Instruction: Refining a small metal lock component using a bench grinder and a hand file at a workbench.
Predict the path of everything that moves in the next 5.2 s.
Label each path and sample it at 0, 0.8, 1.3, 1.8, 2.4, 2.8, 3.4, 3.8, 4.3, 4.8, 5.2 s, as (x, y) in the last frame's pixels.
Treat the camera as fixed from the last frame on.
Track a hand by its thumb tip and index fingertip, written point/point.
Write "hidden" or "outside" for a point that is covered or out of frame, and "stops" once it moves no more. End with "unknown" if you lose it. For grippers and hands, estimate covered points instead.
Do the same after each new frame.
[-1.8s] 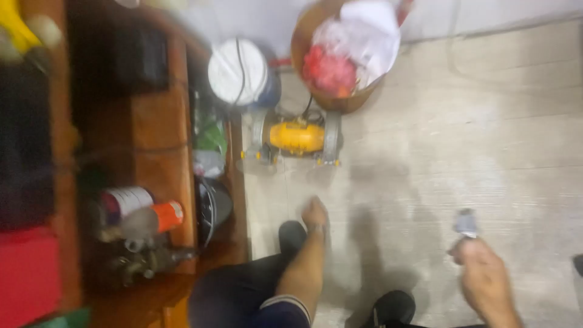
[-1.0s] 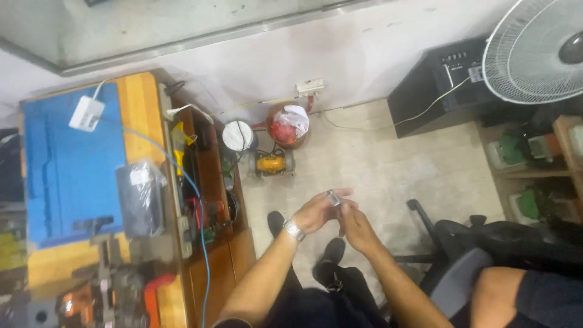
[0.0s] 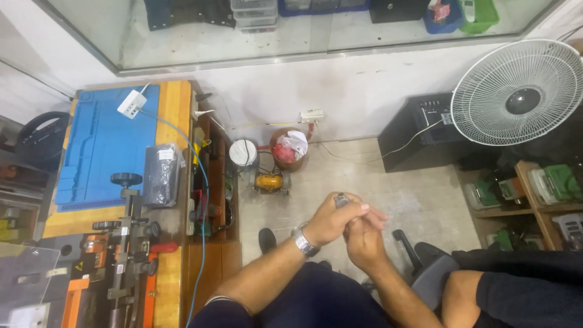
small metal lock cylinder: (342, 201) (329, 205) (331, 223) (343, 234) (348, 233) (353, 232) (342, 228) (347, 233) (342, 231) (340, 227) (341, 232)
left hand: (369, 207)/(380, 226) (358, 215)/(344, 236) (355, 229)/(347, 256) (372, 238)/(359, 242) (380, 234)/(368, 252) (383, 242)/(376, 255) (374, 229)/(364, 248) (379, 251)/(368, 271) (373, 244)/(358, 265) (361, 226)/(347, 237) (363, 227)/(350, 240)
right hand: (354, 216)/(339, 213) (341, 223)/(327, 226) (346, 235)/(349, 266) (340, 234)/(324, 226) (351, 239)/(335, 237) (354, 237)/(336, 266) (345, 236)/(327, 251) (356, 246)/(353, 273) (353, 246)/(352, 276) (338, 230)/(320, 227) (334, 230)/(323, 220)

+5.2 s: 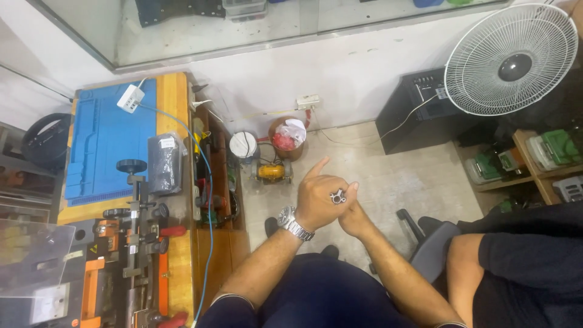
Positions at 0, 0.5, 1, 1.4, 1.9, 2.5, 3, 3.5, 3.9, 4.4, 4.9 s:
small metal lock cylinder: (338, 197) (327, 181) (337, 187) (330, 179) (328, 185) (319, 194) (325, 197) (333, 186) (333, 182) (335, 187) (340, 194)
left hand: (356, 184)/(345, 198) (354, 177)/(350, 195) (374, 191)/(361, 208) (362, 179)/(352, 195) (355, 182)/(340, 202) (322, 160)/(314, 182) (339, 175)/(327, 195) (366, 194)/(358, 212) (362, 182)/(359, 203) (366, 185)/(355, 209) (361, 184)/(347, 195)
right hand: (332, 200)/(321, 192) (345, 196)/(334, 214) (349, 198)/(335, 210) (345, 193)/(326, 213) (342, 211)/(343, 233) (344, 203)/(325, 213) (340, 208)/(332, 232) (345, 206)/(331, 217) (349, 206)/(344, 219) (350, 215)/(339, 217) (338, 214)/(336, 214)

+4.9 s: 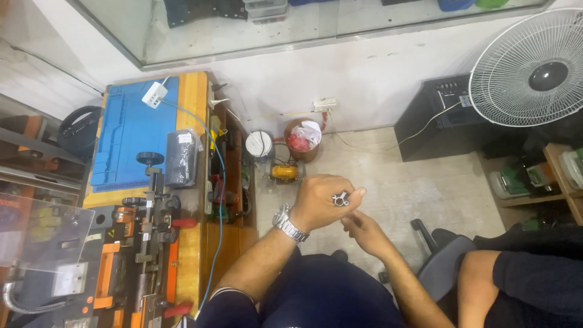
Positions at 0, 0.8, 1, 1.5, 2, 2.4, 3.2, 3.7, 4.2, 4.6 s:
small metal lock cylinder: (341, 199) (296, 162) (275, 148) (247, 157) (264, 238) outside outside outside outside outside
left hand: (362, 189)/(348, 200) (313, 158)/(306, 177) (294, 145)/(284, 160) (259, 147)/(259, 150) (260, 222)/(269, 227) outside outside outside outside outside
right hand: (343, 219)/(342, 218) (340, 226)/(340, 232) (325, 211)/(327, 217) (293, 179)/(294, 181) (302, 201)/(306, 204) (297, 264)/(301, 262) outside outside outside outside

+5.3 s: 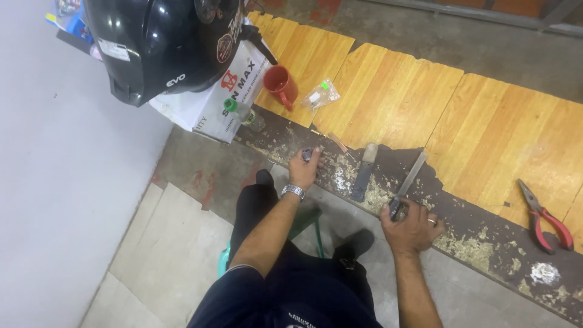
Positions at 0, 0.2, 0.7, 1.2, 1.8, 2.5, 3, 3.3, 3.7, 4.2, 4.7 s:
small metal lock cylinder: (307, 155) (307, 154) (309, 152) (305, 154) (302, 142) (312, 136) (299, 143) (301, 154) (306, 153) (307, 151) (300, 152)
flat hand file with dark handle: (407, 183) (408, 183) (407, 179) (398, 181) (403, 183) (407, 182) (400, 182) (403, 184) (398, 183) (385, 190) (295, 149)
left hand: (320, 150)/(320, 154) (321, 150)/(319, 156) (320, 153)/(319, 152) (317, 156)/(310, 163) (311, 150)/(309, 152) (321, 148)/(321, 149) (310, 147)/(306, 153) (311, 156)/(306, 161) stops
right hand: (386, 204)/(402, 201) (386, 203)/(403, 203) (392, 196)/(402, 198) (371, 189)/(393, 199) (384, 206)/(394, 207) (395, 204)/(402, 207) (383, 204)/(391, 206) (390, 206)/(396, 207) (383, 205)/(390, 207) (347, 204)/(372, 203) (279, 171)/(286, 157)

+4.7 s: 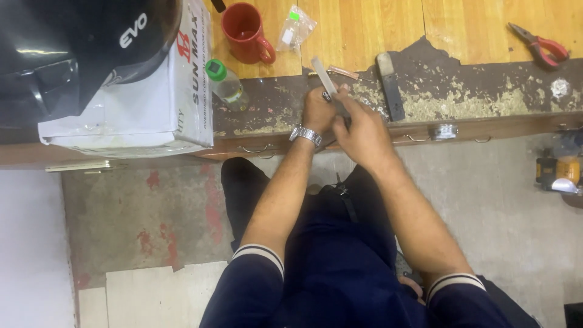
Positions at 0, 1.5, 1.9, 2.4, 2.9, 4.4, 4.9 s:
small metal lock cylinder: (327, 95) (329, 92) (329, 93) (329, 92) (327, 98) (333, 107) (330, 104)
flat hand file with dark handle: (330, 88) (391, 86) outside (488, 59) (333, 101) hidden hidden
left hand: (345, 91)/(344, 98) (345, 88)/(340, 100) (345, 85)/(341, 100) (344, 87)/(340, 96) (346, 94)/(343, 102) (347, 101)/(342, 110) (346, 97)/(336, 105)
right hand: (337, 118)/(335, 98) (387, 110)/(379, 97) outside (456, 75)/(445, 88) (352, 134)/(348, 110) unknown

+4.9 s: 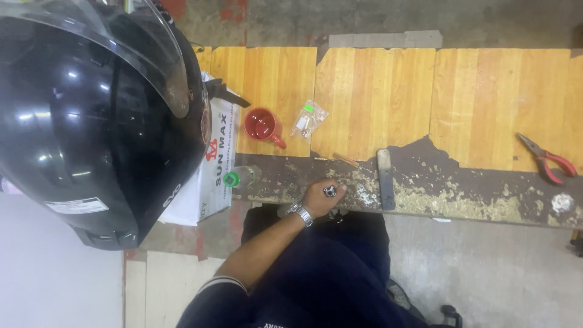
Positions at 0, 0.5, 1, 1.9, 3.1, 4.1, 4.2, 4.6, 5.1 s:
small metal lock cylinder: (330, 190) (334, 190) (327, 193) (322, 184) (317, 195) (314, 205) (316, 205) (319, 195) (318, 189)
flat hand file with dark handle: hidden (418, 263) (315, 197) (315, 202) (361, 217) (357, 202) stops
left hand: (345, 187)/(336, 192) (346, 188)/(339, 198) (340, 196)/(339, 200) (333, 184)/(332, 189) (332, 198)/(327, 189) (326, 207)/(327, 200) (328, 207)/(329, 200) (333, 198)/(332, 192) (336, 190)/(331, 186)
right hand: (387, 290)/(382, 302) (412, 281)/(414, 266) (328, 225)/(322, 209) (329, 234)/(324, 218) (360, 234)/(363, 215) (358, 221)/(359, 206) (358, 221)/(359, 206) (359, 222)/(359, 207) (358, 227)/(359, 210)

